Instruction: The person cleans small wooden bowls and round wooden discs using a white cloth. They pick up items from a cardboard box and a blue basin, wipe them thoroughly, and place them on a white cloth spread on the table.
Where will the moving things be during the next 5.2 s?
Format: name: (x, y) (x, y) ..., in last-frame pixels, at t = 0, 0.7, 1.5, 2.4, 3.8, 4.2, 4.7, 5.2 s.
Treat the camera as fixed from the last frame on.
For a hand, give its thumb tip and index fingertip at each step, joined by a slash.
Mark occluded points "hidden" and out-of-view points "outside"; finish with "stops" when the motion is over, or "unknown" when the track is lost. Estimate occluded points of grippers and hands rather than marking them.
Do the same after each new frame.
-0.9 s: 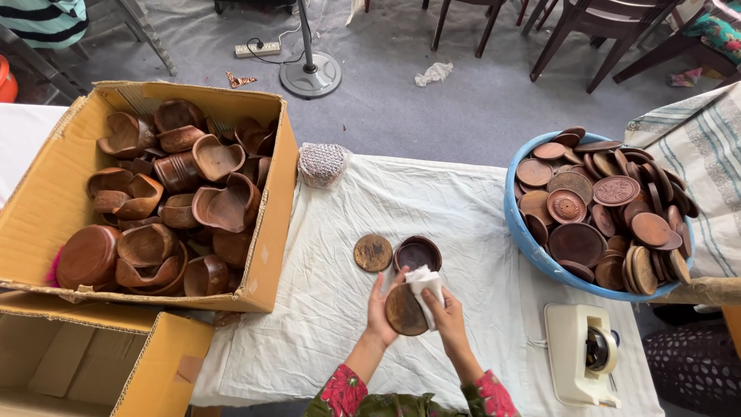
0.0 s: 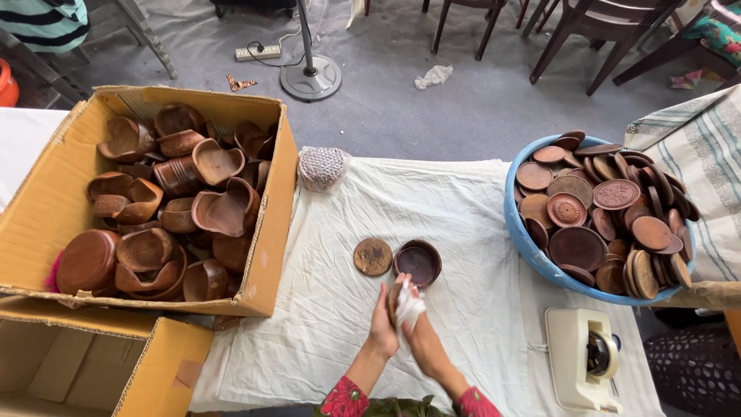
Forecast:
round wooden disc: (395, 305) (400, 304) hidden hidden hidden (407, 335) (400, 307) (423, 259)
small white wiping cloth: (409, 306) (424, 306) (402, 298) (430, 309) (424, 316) (427, 325) (457, 325) (473, 327)
left hand: (382, 284)/(404, 274) (380, 274)/(382, 261) (402, 290)/(414, 272) (433, 303)/(418, 268) (432, 346)/(413, 301) (417, 362)/(409, 316) (413, 332)/(386, 284) (433, 278)/(414, 238)
right hand: (400, 324)/(407, 291) (420, 302)/(414, 300) (408, 299)/(419, 269) (439, 307)/(426, 297) (429, 318)/(411, 313) (421, 325)/(417, 318) (460, 319)/(455, 316) (484, 321)/(477, 313)

